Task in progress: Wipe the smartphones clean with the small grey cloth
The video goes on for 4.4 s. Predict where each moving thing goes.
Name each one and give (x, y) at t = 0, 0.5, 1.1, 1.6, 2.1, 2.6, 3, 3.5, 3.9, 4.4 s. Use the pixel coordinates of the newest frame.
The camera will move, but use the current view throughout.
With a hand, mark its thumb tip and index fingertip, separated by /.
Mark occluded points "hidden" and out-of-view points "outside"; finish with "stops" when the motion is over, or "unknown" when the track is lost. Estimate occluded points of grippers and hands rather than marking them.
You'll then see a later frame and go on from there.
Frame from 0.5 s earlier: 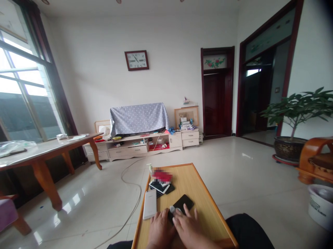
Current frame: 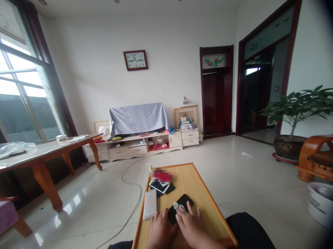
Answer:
blue-purple smartphone with black screen: (180, 209) (180, 209) (179, 209) (179, 208) (179, 209) (178, 209) (178, 209) (177, 209) (177, 211) (174, 213)
small grey cloth: (177, 207) (178, 207) (185, 198) (181, 200) (181, 198) (181, 196) (177, 200) (178, 196) (172, 203) (174, 199)
right hand: (179, 214)/(176, 208) (179, 215)/(177, 208) (184, 206)/(183, 201) (180, 209)/(178, 205) (179, 206)/(177, 203) (179, 204)/(177, 202) (176, 206)/(172, 205) (177, 203)/(174, 202) (173, 211)/(169, 207) (174, 206)/(171, 203)

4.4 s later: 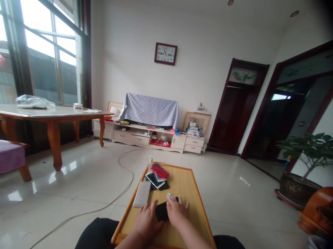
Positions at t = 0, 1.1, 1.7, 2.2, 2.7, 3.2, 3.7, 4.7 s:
blue-purple smartphone with black screen: (168, 210) (168, 210) (170, 208) (170, 208) (171, 201) (175, 190) (175, 188) (177, 185)
small grey cloth: (170, 197) (175, 197) (168, 201) (167, 200) (173, 192) (171, 187) (171, 184) (177, 178)
left hand: (159, 224)/(158, 202) (160, 224)/(158, 203) (160, 221)/(159, 203) (161, 221)/(160, 203) (167, 212)/(165, 201) (170, 199)/(169, 190) (169, 197)/(168, 185) (172, 192)/(171, 183)
right hand: (169, 203)/(166, 199) (171, 203)/(171, 197) (166, 209)/(165, 204) (166, 208)/(165, 202) (174, 196)/(172, 192) (172, 191)/(171, 187) (172, 189)/(170, 185) (177, 182)/(175, 179)

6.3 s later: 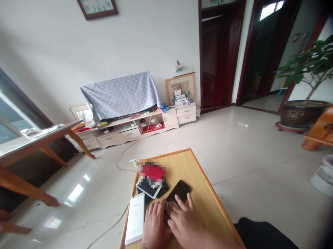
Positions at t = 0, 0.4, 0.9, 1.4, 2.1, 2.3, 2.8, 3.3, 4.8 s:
small grey cloth: (169, 206) (168, 208) (168, 208) (168, 205) (176, 192) (169, 208) (169, 205) (172, 200) (171, 196)
left hand: (168, 218)/(166, 200) (166, 218)/(166, 202) (167, 218)/(166, 201) (168, 218)/(165, 201) (169, 217)/(165, 200) (167, 219)/(165, 201) (167, 219)/(165, 201) (169, 219)/(165, 201) (168, 218)/(160, 196)
right hand: (171, 217)/(165, 205) (168, 222)/(162, 208) (170, 219)/(164, 207) (172, 215)/(166, 204) (176, 206)/(173, 198) (171, 218)/(167, 207) (172, 216)/(168, 206) (174, 211)/(172, 203) (170, 210)/(167, 201)

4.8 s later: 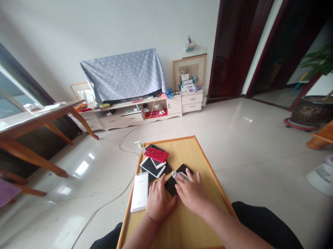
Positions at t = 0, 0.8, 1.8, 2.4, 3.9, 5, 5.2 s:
blue-purple smartphone with black screen: (179, 180) (180, 181) (181, 186) (179, 188) (170, 233) outside outside
small grey cloth: (176, 176) (176, 174) (185, 187) (178, 193) (168, 241) outside (186, 235)
left hand: (172, 194)/(165, 175) (173, 197)/(168, 177) (174, 202)/(171, 189) (170, 202)/(168, 201) (158, 247)/(155, 216) unknown
right hand: (176, 188)/(172, 180) (177, 183)/(174, 175) (189, 204)/(182, 192) (182, 190)/(186, 189) (174, 232)/(179, 231) outside outside/(178, 239)

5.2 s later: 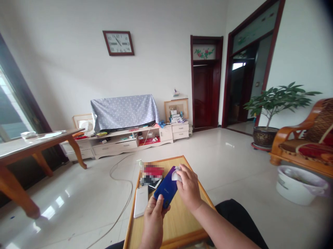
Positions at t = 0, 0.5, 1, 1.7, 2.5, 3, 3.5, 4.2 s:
blue-purple smartphone with black screen: (168, 187) (164, 190) (162, 188) (161, 186) (169, 195) (173, 194) (165, 198) (163, 197)
small grey cloth: (176, 175) (167, 175) (166, 178) (163, 188) (174, 175) (179, 171) (170, 183) (180, 189)
left hand: (163, 197)/(163, 191) (160, 197)/(160, 190) (158, 197)/(158, 191) (156, 197)/(156, 195) (163, 201)/(162, 201) (164, 203)/(162, 202) (162, 201)/(163, 198) (154, 200)/(153, 203)
right hand: (178, 182)/(173, 177) (167, 192)/(164, 177) (168, 192)/(165, 177) (167, 198)/(160, 188) (174, 171)/(170, 165) (184, 167)/(179, 166) (170, 197)/(166, 183) (184, 191)/(178, 184)

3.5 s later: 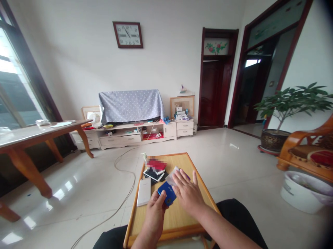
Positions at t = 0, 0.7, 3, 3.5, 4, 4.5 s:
blue-purple smartphone with black screen: (170, 190) (167, 189) (182, 160) stops
small grey cloth: (173, 176) (183, 183) (182, 195) stops
left hand: (166, 192)/(167, 189) (159, 191)/(157, 193) unknown
right hand: (174, 189)/(170, 176) (187, 185)/(182, 178) (184, 159)/(187, 160) (178, 161)/(183, 162) (180, 166)/(183, 168) (175, 188)/(176, 183)

